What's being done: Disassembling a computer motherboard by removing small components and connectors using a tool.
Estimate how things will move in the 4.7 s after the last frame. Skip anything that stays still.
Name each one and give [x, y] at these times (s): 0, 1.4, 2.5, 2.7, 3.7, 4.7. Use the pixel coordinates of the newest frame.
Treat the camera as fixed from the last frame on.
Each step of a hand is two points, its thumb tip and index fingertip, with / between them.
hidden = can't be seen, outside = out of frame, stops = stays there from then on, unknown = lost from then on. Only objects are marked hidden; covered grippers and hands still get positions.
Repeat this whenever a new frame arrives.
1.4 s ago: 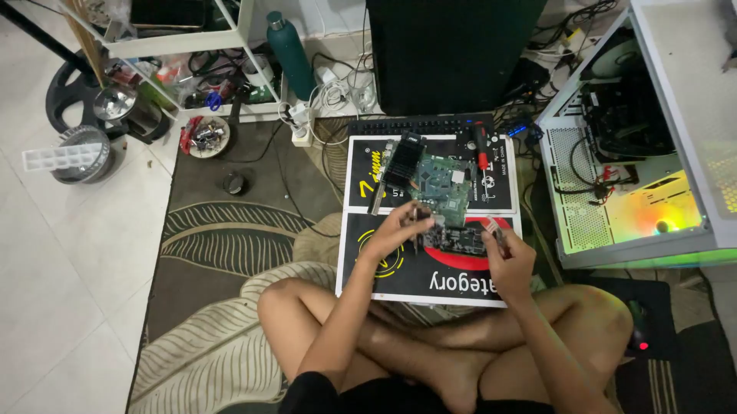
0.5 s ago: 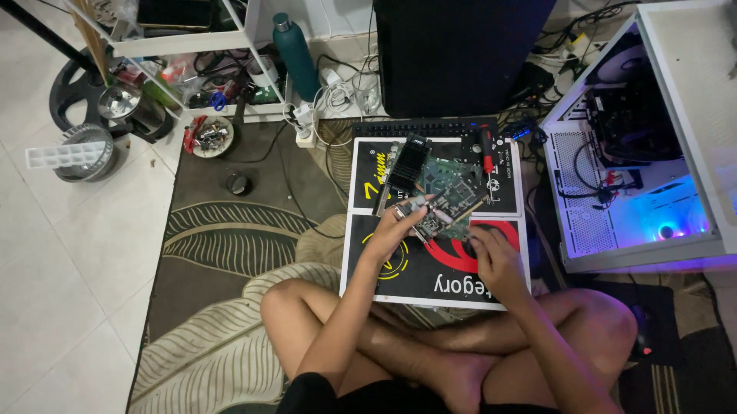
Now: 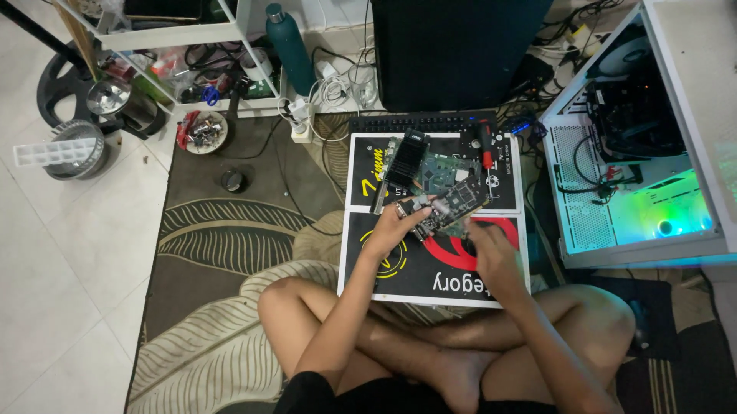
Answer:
toothbrush: [464, 222] [464, 235] [478, 214] [465, 220] [485, 203] [490, 204]
left hand: [435, 213]/[434, 198] [419, 196]/[422, 186] [435, 206]/[436, 196] [434, 205]/[436, 195] [432, 206]/[435, 194] [424, 207]/[427, 190]
right hand: [475, 238]/[465, 224] [478, 240]/[463, 230] [490, 228]/[479, 216] [481, 237]/[468, 222] [493, 224]/[482, 208] [497, 229]/[489, 209]

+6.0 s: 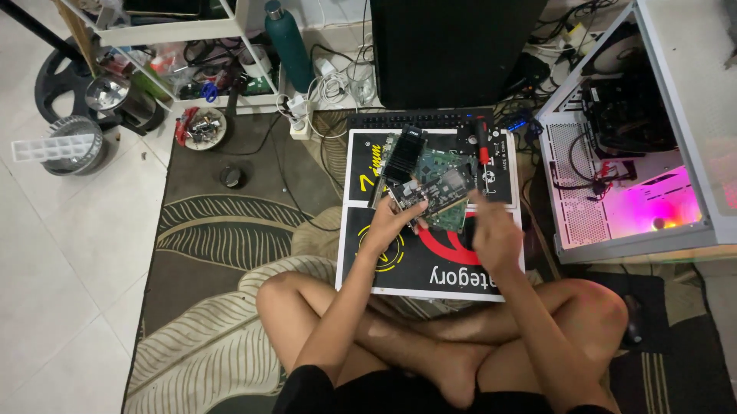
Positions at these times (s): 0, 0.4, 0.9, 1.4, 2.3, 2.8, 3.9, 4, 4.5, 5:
toothbrush: [472, 195] [481, 191] [499, 186] [472, 192] [469, 212] [469, 194] [449, 210] [473, 192] [476, 192] [476, 187]
right hand: [484, 214]/[470, 193] [492, 210]/[480, 194] [505, 205]/[502, 183] [485, 211]/[471, 193] [478, 220]/[455, 198] [485, 216]/[469, 193] [467, 225]/[449, 206] [487, 218]/[472, 189] stops

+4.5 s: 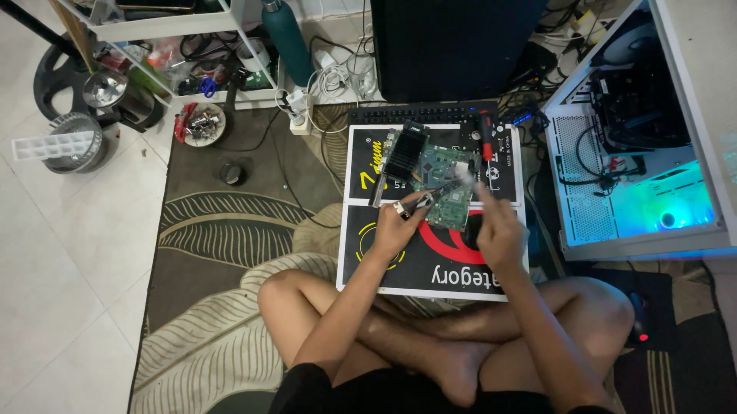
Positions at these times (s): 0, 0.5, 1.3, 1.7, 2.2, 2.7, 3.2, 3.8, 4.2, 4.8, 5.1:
small black graphics card: [428, 195] [428, 195] [431, 191] [429, 181] [430, 190] [435, 194] [434, 207] [446, 209] [431, 211] [429, 216] [428, 219]
toothbrush: [478, 190] [479, 184] [487, 183] [467, 203] [475, 201] [494, 191] [503, 187] [510, 186] [481, 199] [462, 199] [470, 198]
left hand: [426, 211]/[429, 196] [426, 210]/[429, 196] [425, 210]/[429, 195] [417, 196]/[404, 178] [414, 198]/[405, 178] [412, 193]/[412, 185] [423, 200]/[422, 187] [427, 212]/[412, 188] [421, 200]/[420, 199] [429, 204]/[422, 190] [450, 224]/[430, 189]
right hand: [489, 211]/[477, 187] [490, 212]/[478, 185] [493, 208]/[486, 183] [474, 213]/[468, 202] [481, 212]/[474, 201] [497, 200]/[491, 191] [505, 198]/[501, 189] [511, 201]/[505, 187] [476, 206]/[479, 196] [469, 208]/[470, 204] [475, 206]/[470, 201]

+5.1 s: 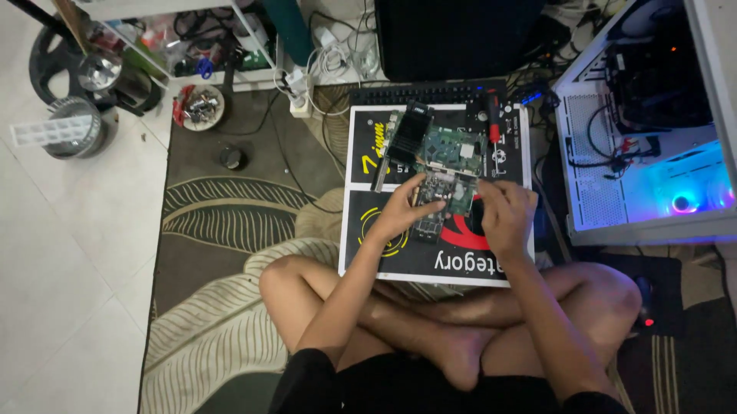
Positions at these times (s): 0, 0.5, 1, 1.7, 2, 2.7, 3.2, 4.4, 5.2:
toothbrush: [478, 182] [470, 186] [463, 190] [478, 185] [467, 188] [468, 183] [474, 180] stops
left hand: [456, 209]/[436, 172] [448, 210]/[436, 177] [448, 210]/[436, 177] [447, 211]/[444, 182] [451, 208]/[441, 178] [446, 209]/[434, 166] [445, 209]/[434, 163] [444, 201]/[427, 158] [443, 197]/[426, 155]
right hand: [483, 191]/[478, 185] [488, 195]/[478, 191] [475, 196]/[464, 193] [485, 185]/[480, 188] [480, 192]/[469, 191] [481, 192]/[470, 191] [487, 186]/[480, 183] [487, 185]/[483, 186] [479, 185]/[480, 179]

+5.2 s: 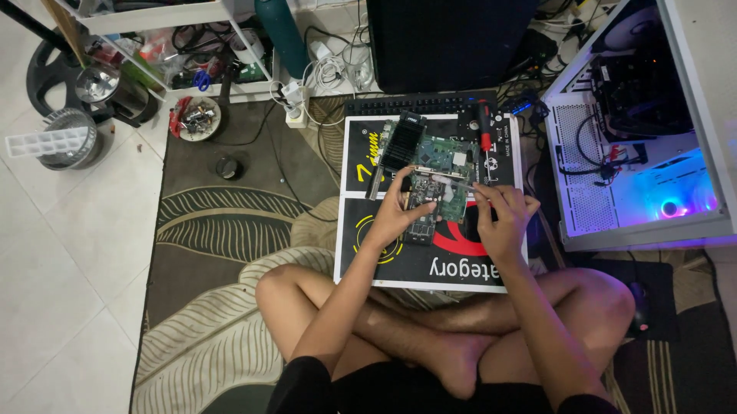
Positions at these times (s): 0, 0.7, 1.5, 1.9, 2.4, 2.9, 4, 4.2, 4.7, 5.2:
left hand: [437, 205]/[420, 165] [441, 195]/[423, 165] [427, 196]/[417, 166] [423, 202]/[413, 170] [420, 202]/[405, 172] [420, 202]/[405, 173] [426, 194]/[407, 170] [426, 198]/[405, 168] [425, 193]/[406, 174] [426, 189]/[408, 171]

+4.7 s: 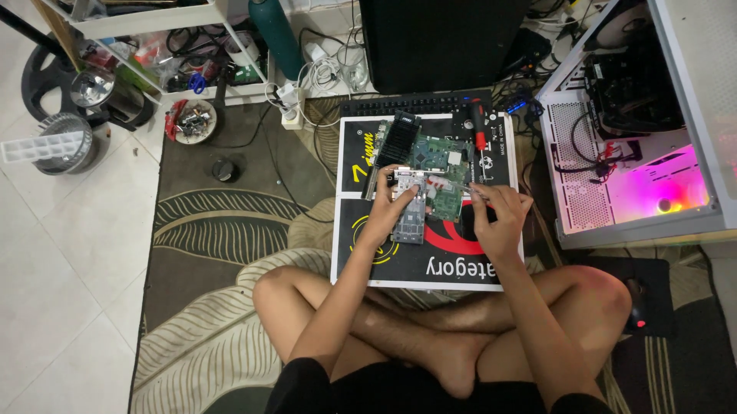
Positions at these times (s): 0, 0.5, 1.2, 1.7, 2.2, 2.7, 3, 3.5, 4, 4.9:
small black graphics card: [409, 206] [410, 205] [407, 205] [414, 202] [430, 201] [426, 201] [424, 198] [421, 181] [431, 168] [402, 178]
toothbrush: [463, 187] [462, 188] [462, 186] [476, 183] [495, 187] [481, 213] [468, 217] [448, 222] [450, 232] [452, 202]
left hand: [423, 192]/[403, 173] [423, 189]/[405, 171] [425, 188]/[406, 168] [431, 200]/[406, 168] [421, 206]/[425, 197] [419, 199]/[430, 201] [415, 197]/[427, 197] [413, 191]/[425, 187] [417, 195]/[420, 179] [401, 180]/[400, 165]
right hand: [470, 193]/[469, 186] [469, 193]/[469, 186] [471, 191]/[470, 186] [484, 188]/[481, 180] [495, 190]/[497, 185] [464, 212]/[466, 204] [456, 216]/[459, 203] [441, 222]/[447, 202] [454, 212]/[454, 202] [457, 208]/[461, 203]

